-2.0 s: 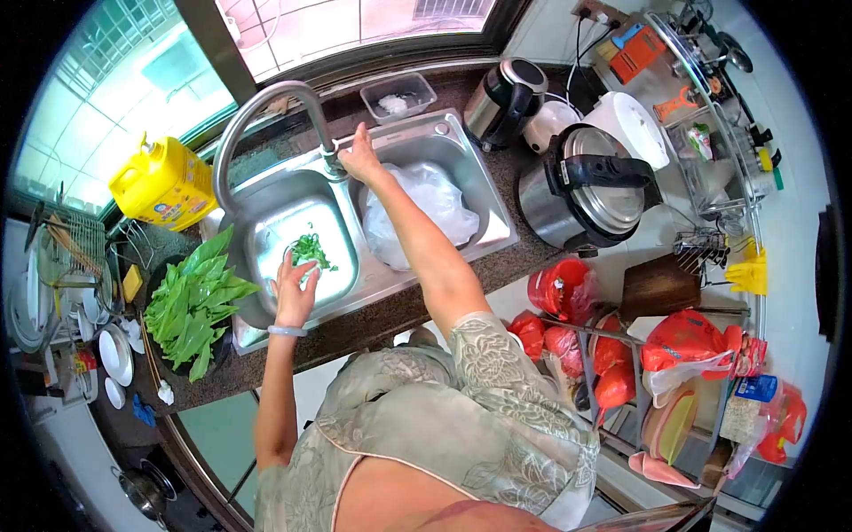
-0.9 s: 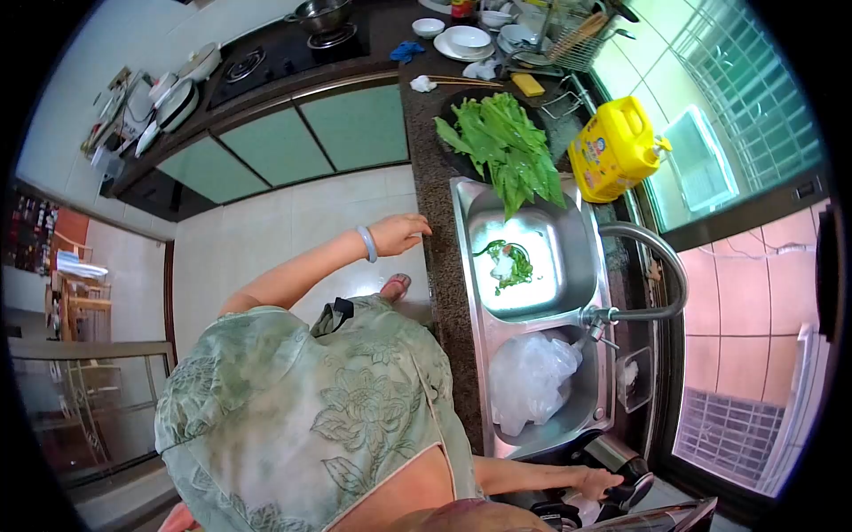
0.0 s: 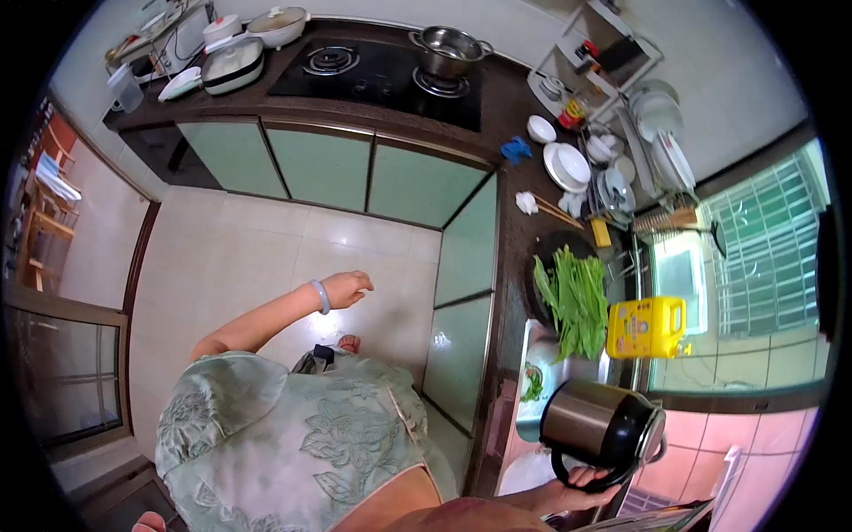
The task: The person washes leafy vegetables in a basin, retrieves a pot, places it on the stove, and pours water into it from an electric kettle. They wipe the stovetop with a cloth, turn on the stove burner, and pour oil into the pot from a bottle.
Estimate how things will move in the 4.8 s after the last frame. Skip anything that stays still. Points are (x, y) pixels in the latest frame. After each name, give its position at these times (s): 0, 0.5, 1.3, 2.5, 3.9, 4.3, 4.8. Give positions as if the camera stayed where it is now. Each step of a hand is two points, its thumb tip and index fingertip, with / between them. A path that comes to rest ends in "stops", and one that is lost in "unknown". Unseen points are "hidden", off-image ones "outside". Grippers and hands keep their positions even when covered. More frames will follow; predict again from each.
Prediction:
steel and black electric kettle: (599, 426) (574, 194) (510, 56) (512, 49) (494, 42) stops
left hand: (362, 296)/(371, 290) (344, 212)/(350, 203) (383, 70)/(381, 71) (422, 43)/(427, 57) (390, 86)/(382, 95) stops
right hand: (623, 488)/(607, 473) (640, 241)/(611, 235) (553, 55)/(547, 63) (545, 45)/(544, 53) (505, 25)/(514, 29) (499, 21)/(510, 26) (493, 20)/(504, 26)

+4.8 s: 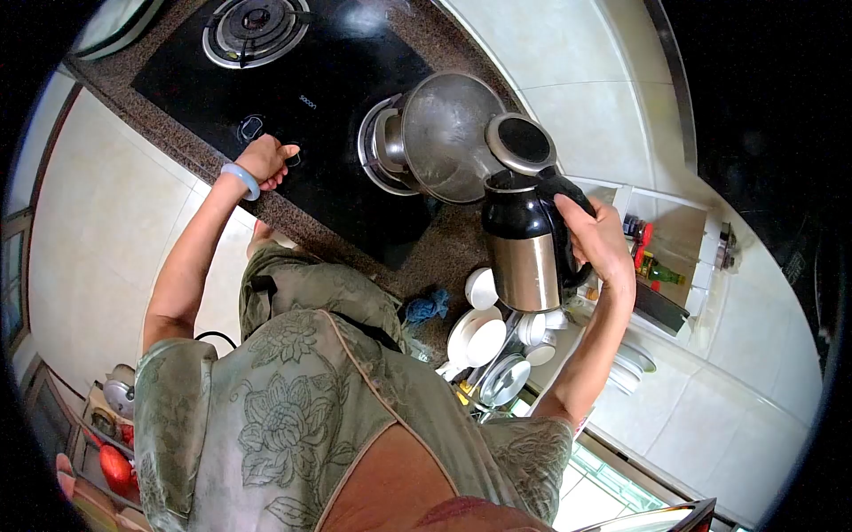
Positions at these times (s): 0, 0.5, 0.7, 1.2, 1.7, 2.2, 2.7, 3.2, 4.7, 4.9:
steel and black electric kettle: (523, 239) (528, 233) (531, 227) (528, 213) (541, 239) (420, 367) (278, 419) (245, 409) (253, 372) (251, 379)
black stove knob: (290, 157) (290, 155) (291, 156) (290, 156) (293, 158) (295, 160) (293, 157) (292, 142) (300, 128) (301, 129)
left hand: (301, 143)/(278, 171) (300, 144)/(280, 171) (300, 143)/(280, 170) (299, 144)/(281, 171) (298, 144)/(283, 171) (299, 143)/(286, 165) (304, 138)/(295, 157) (305, 134)/(305, 147) stops
right hand: (561, 199)/(565, 221) (544, 181)/(557, 204) (535, 175)/(553, 194) (515, 161)/(543, 173) (593, 226)/(586, 247) (413, 403)/(410, 400) (259, 431)/(261, 431) (225, 418)/(228, 419) (230, 379)/(233, 384) (229, 384)/(231, 390)

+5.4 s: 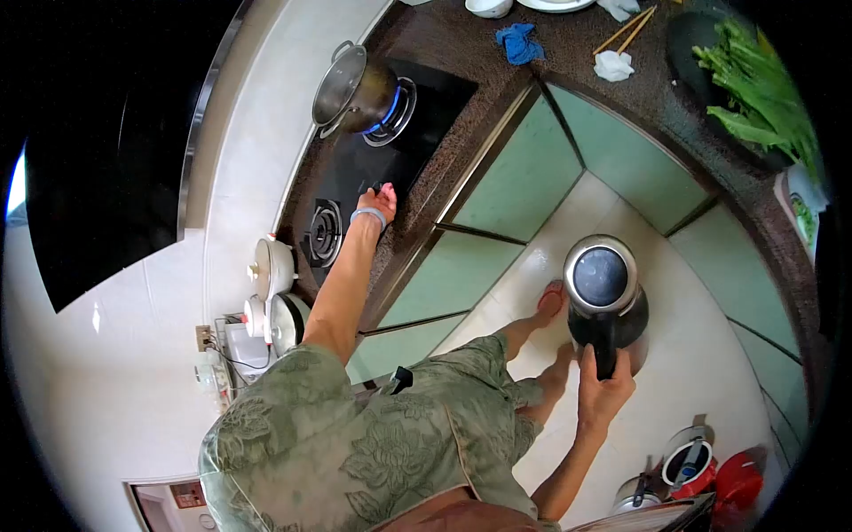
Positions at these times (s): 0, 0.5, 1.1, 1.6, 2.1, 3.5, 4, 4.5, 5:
steel and black electric kettle: (606, 303) (641, 375) (678, 518) hidden hidden hidden hidden hidden hidden
left hand: (366, 190)/(384, 184) (526, 255)/(535, 223) unknown
right hand: (590, 350)/(605, 350) (612, 444)/(623, 446) outside unknown

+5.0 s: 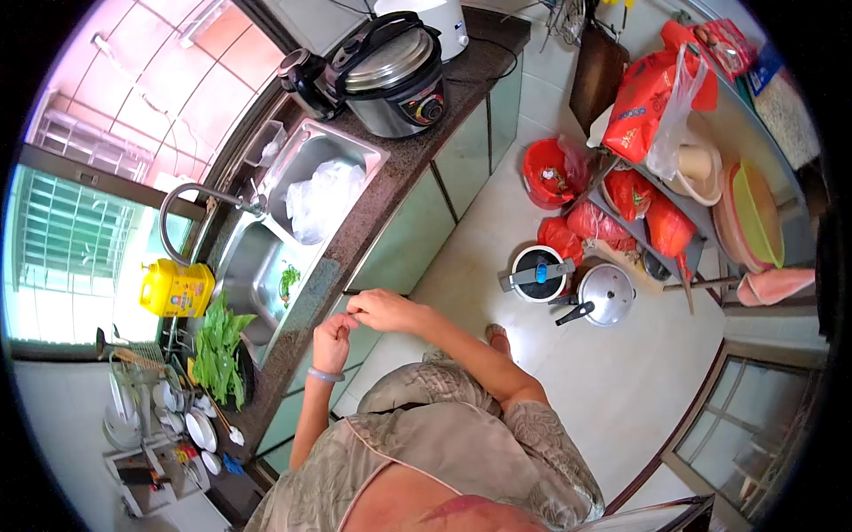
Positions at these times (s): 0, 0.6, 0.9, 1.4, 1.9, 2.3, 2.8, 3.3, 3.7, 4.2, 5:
green cabinet door with metal trim: (349, 346) (349, 346) (349, 346) (349, 346) (349, 346) (349, 346) (349, 346) (349, 346) (339, 347) (347, 350) (340, 433)
left hand: (340, 329)/(352, 326) (363, 397)/(351, 385) (346, 438)/(336, 424) (306, 454)/(293, 442) (285, 454)/(273, 444) (296, 452)/(288, 446) (315, 449)/(307, 439) (317, 364)/(317, 354) (327, 318)/(325, 312) (333, 336)/(342, 336) (341, 476)/(332, 478)
right hand: (359, 314)/(355, 313) (382, 332)/(373, 333) (341, 376)/(336, 373) (283, 416)/(281, 413) (243, 425)/(244, 425) (275, 437)/(278, 437) (324, 406)/(323, 402) (372, 365)/(372, 356) (403, 320)/(401, 314) (369, 308)/(379, 305) (353, 326)/(358, 318)

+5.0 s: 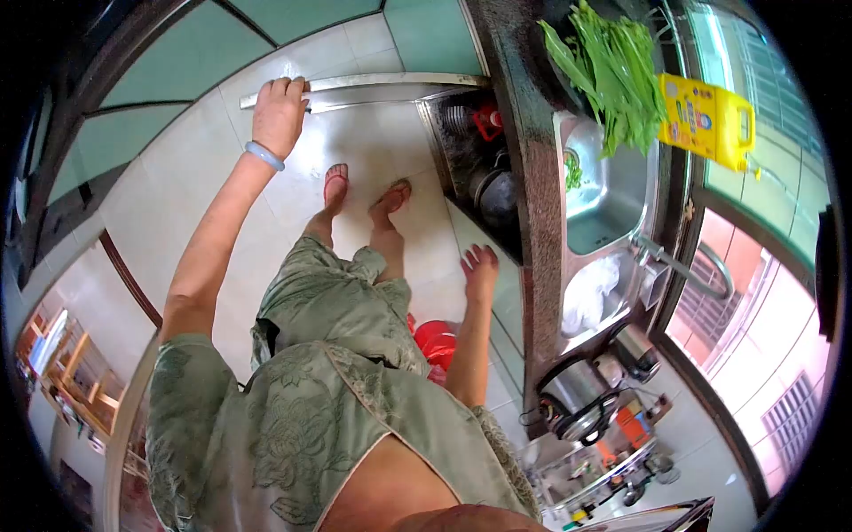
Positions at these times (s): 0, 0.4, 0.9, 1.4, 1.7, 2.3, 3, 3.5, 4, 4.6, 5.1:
large clear cooking oil bottle: (473, 121) (473, 121) (470, 118) (460, 120) (420, 136) (215, 259) (46, 235) hidden hidden hidden hidden
red bottle cap: (497, 118) (491, 108) (490, 115) (488, 148) (543, 166) (534, 136) (540, 134) stops
left hand: (303, 104)/(304, 82) (424, 148)/(437, 132) (475, 144)/(477, 136) (470, 144)/(471, 142) (430, 152)/(423, 145) (215, 249)/(214, 251) unknown
right hand: (487, 248)/(486, 244) (494, 126)/(495, 129) (494, 116)/(493, 122) (467, 161)/(475, 160) (514, 172)/(540, 168) (521, 130)/(537, 117) (81, 153)/(80, 159) unknown

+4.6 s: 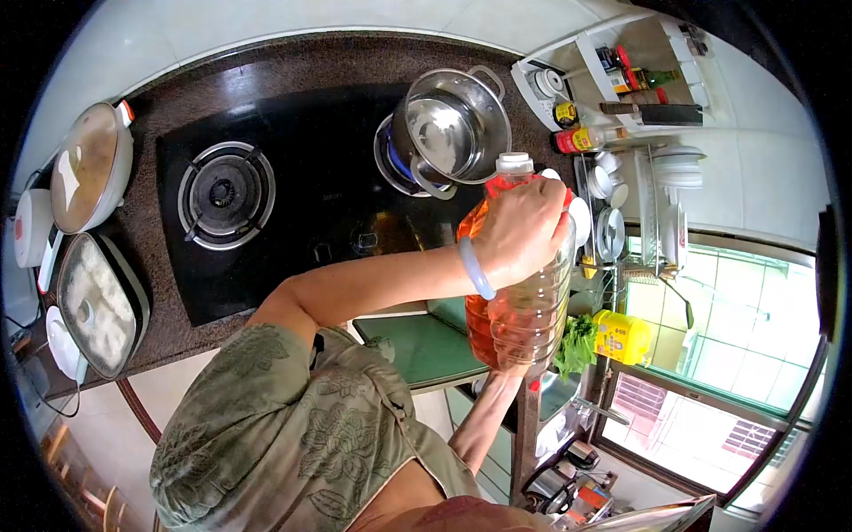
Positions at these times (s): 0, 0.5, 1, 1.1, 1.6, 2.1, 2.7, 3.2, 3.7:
large clear cooking oil bottle: (519, 277) (521, 264) (527, 259) (527, 260) (528, 261) (522, 254) (571, 438) (485, 518) (464, 443)
left hand: (565, 217)/(554, 203) (548, 184)/(536, 177) (551, 182)/(537, 177) (551, 182)/(538, 178) (552, 187)/(541, 180) (577, 203)/(570, 192) (622, 411)/(629, 404) (517, 506)/(516, 503) (472, 449)/(470, 446)

